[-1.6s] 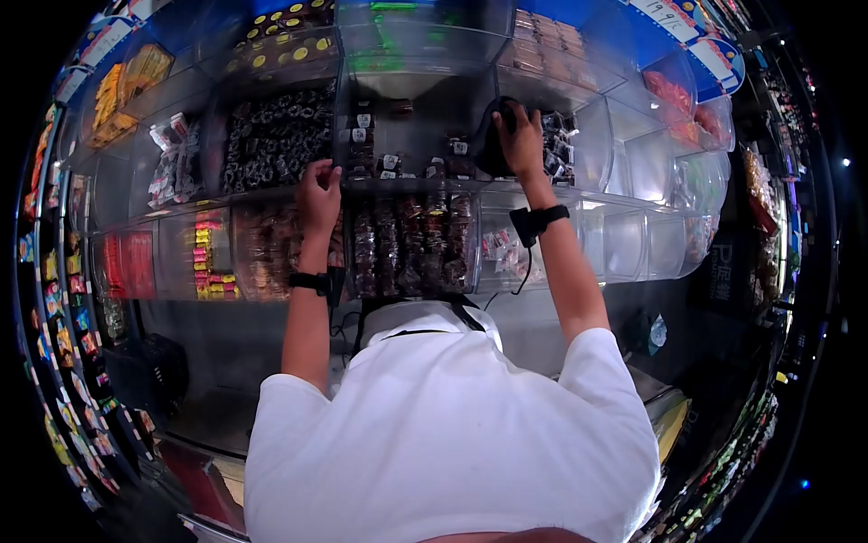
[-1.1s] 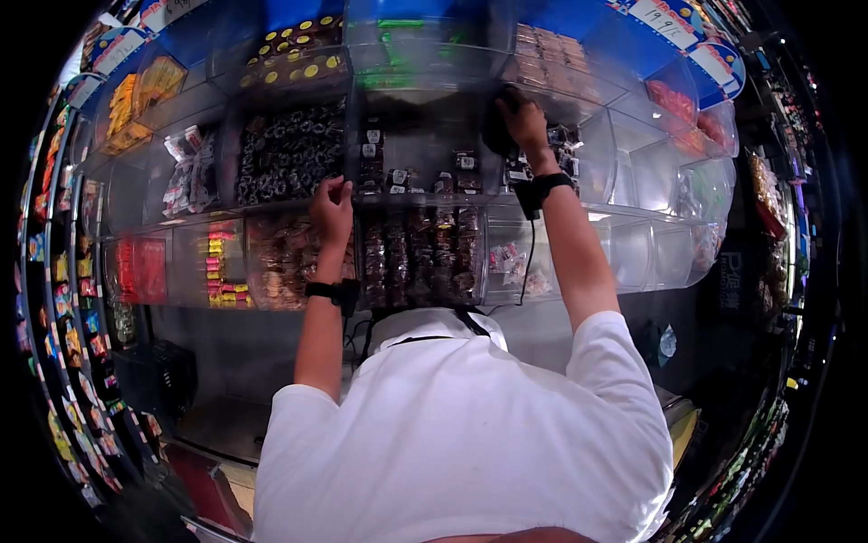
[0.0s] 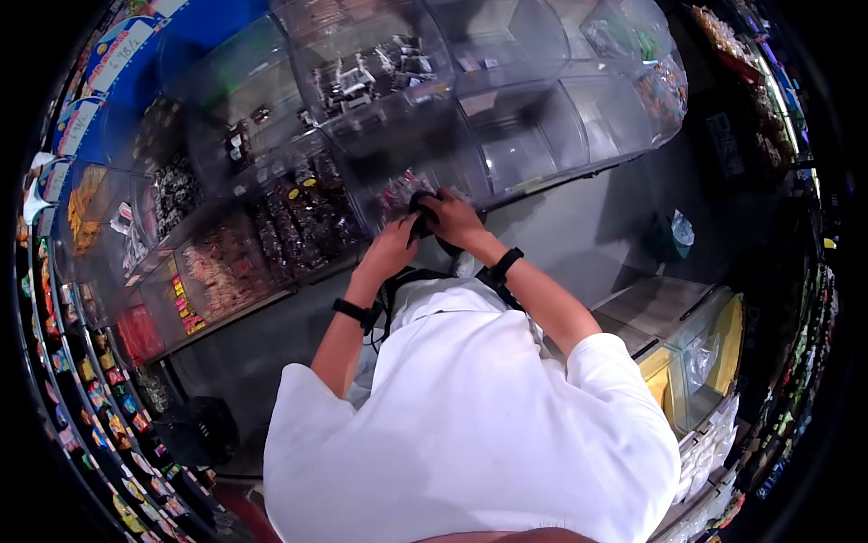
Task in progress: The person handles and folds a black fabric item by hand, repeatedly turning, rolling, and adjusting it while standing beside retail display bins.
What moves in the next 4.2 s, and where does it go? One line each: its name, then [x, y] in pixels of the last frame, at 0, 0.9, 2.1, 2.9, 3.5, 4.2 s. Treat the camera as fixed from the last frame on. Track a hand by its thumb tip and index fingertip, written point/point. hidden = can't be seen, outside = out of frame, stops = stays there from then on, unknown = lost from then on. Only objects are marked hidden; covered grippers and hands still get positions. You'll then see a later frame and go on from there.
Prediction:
black cloth: [425, 216] [474, 116] [478, 126] [480, 137] [487, 164] [437, 19]
left hand: [415, 241]/[415, 210] [460, 113]/[459, 99] [464, 130]/[460, 109] [473, 135]/[455, 130] [485, 181]/[468, 167] [453, 45]/[426, 16]
right hand: [428, 213]/[422, 193] [486, 124]/[484, 99] [474, 112]/[468, 106] [473, 118]/[466, 116] [504, 167]/[488, 149] [440, 23]/[436, 7]

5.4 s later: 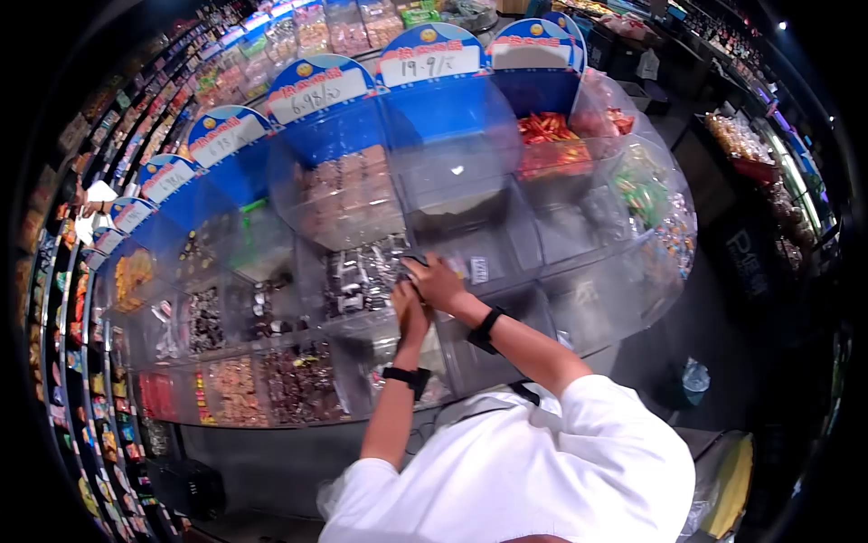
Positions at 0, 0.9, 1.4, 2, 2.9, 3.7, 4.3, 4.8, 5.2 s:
black cloth: [412, 271] [553, 237] [529, 195] [547, 247] [530, 206] [538, 254] [561, 256] [627, 220] [627, 199]
left hand: [426, 296]/[412, 282] [557, 268]/[550, 243] [537, 218]/[534, 201] [550, 283]/[545, 256] [534, 225]/[529, 208] [549, 289]/[544, 262] [584, 287]/[577, 259] [630, 256]/[619, 230] [633, 223]/[625, 207]
right hand: [414, 283]/[405, 264] [558, 244]/[556, 225] [533, 201]/[526, 188] [557, 261]/[549, 246] [524, 203]/[524, 195] [544, 261]/[550, 253] [573, 270]/[573, 256] [639, 225]/[635, 208] [625, 198]/[623, 180]

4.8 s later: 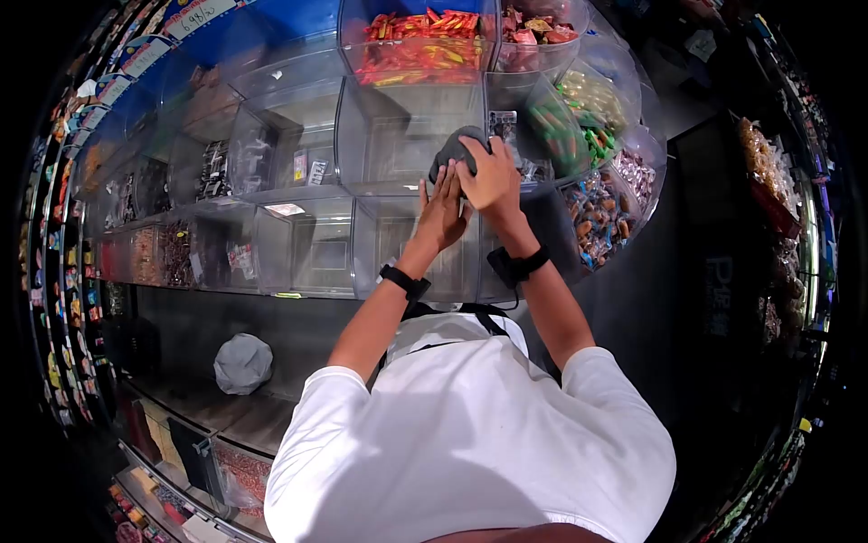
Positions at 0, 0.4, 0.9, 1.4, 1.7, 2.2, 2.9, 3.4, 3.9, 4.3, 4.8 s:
black cloth: [458, 155] [489, 129] [485, 100] [484, 94] [484, 120] [480, 155] [480, 245] [474, 251] [481, 253] [480, 227] [497, 272]
left hand: [465, 205]/[455, 166] [486, 164]/[483, 139] [500, 135]/[474, 108] [500, 142]/[486, 110] [494, 170]/[481, 135] [476, 198]/[470, 175] [462, 282]/[459, 265] [472, 286]/[467, 268] [472, 274]/[467, 272] [479, 269]/[471, 273] [482, 269]/[467, 273]
right hand: [458, 166]/[463, 141] [483, 126]/[496, 103] [474, 94]/[495, 85] [477, 94]/[497, 76] [481, 123]/[498, 104] [484, 149]/[491, 132] [481, 237]/[486, 221] [471, 245]/[474, 230] [479, 243]/[486, 231] [480, 213]/[485, 202] [500, 267]/[498, 255]

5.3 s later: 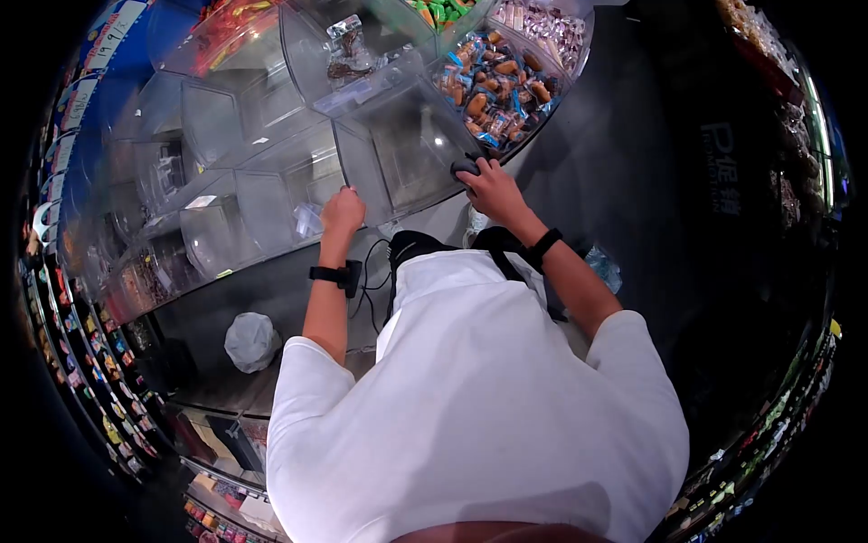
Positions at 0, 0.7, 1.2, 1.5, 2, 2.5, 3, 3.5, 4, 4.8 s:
black cloth: [468, 167] [438, 106] [432, 102] [424, 85] [429, 93] [458, 108] [591, 97] [595, 88] [597, 46] outside
left hand: [354, 190]/[349, 199] [449, 117]/[443, 106] [439, 113]/[436, 100] [429, 87]/[430, 78] [437, 101]/[433, 92] [451, 99]/[441, 98] [595, 122]/[582, 101] [596, 101]/[607, 80] [596, 67]/[586, 40] [598, 5]/[581, 7]
right hand: [474, 190]/[462, 178] [439, 111]/[430, 83] [439, 120]/[439, 99] [428, 101]/[427, 79] [439, 115]/[437, 91] [482, 121]/[461, 84] [598, 113]/[589, 85] [598, 106]/[596, 95] [603, 52]/[592, 29] outside

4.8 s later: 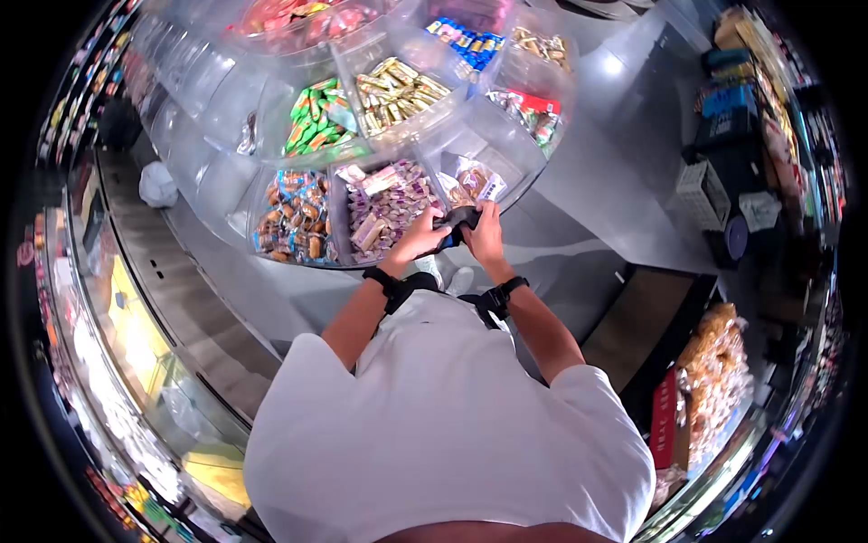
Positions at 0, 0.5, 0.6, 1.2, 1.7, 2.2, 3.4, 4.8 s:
black cloth: [457, 223] [451, 210] [438, 190] [434, 173] [427, 172] [430, 198] [208, 278] [167, 190]
left hand: [451, 232]/[440, 220] [448, 204]/[440, 217] [434, 171]/[438, 182] [424, 158]/[421, 173] [422, 163]/[418, 173] [427, 199]/[425, 202] [226, 302]/[194, 285] [165, 192]/[164, 181]
right hand: [466, 225]/[479, 206] [457, 192]/[467, 177] [446, 165]/[461, 158] [414, 158]/[425, 158] [404, 150]/[420, 141] [412, 184]/[429, 173] [208, 271]/[201, 256] [172, 199]/[170, 181]

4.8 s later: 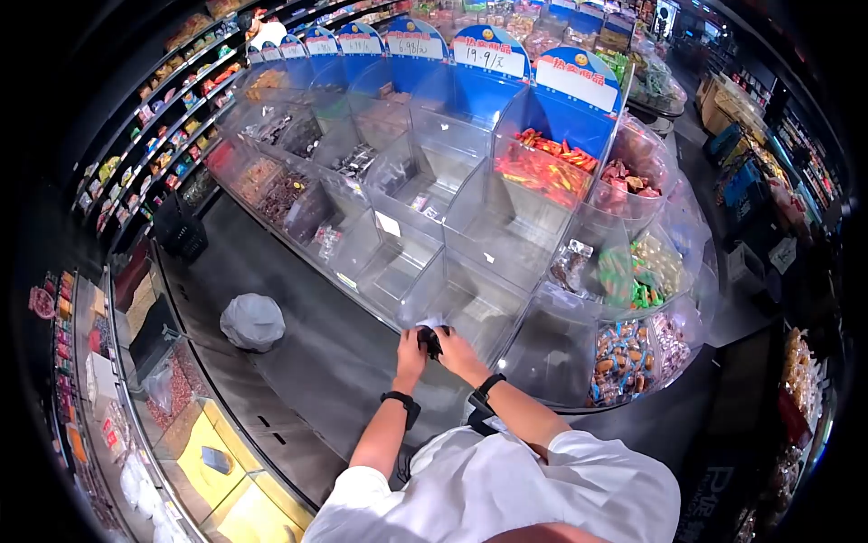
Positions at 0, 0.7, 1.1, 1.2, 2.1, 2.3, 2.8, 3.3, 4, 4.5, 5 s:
black cloth: [429, 341] [406, 319] [400, 320] [397, 318] [366, 299] [344, 285] [331, 259] [320, 243] [338, 254] [358, 221] [355, 229]
left hand: [421, 343]/[422, 328] [391, 322]/[395, 310] [383, 332]/[390, 314] [383, 329]/[389, 316] [358, 299]/[362, 289] [333, 288]/[336, 276] [320, 255]/[324, 246] [303, 258]/[313, 245] [327, 266]/[332, 259] [352, 238]/[356, 231] [344, 240]/[349, 231]
right hand: [441, 354]/[439, 330] [406, 336]/[404, 314] [401, 338]/[400, 316] [398, 336]/[394, 314] [376, 306]/[375, 289] [360, 292]/[354, 274] [342, 269]/[344, 253] [329, 246]/[335, 226] [329, 249]/[352, 242] [356, 213]/[369, 201] [355, 221]/[370, 218]

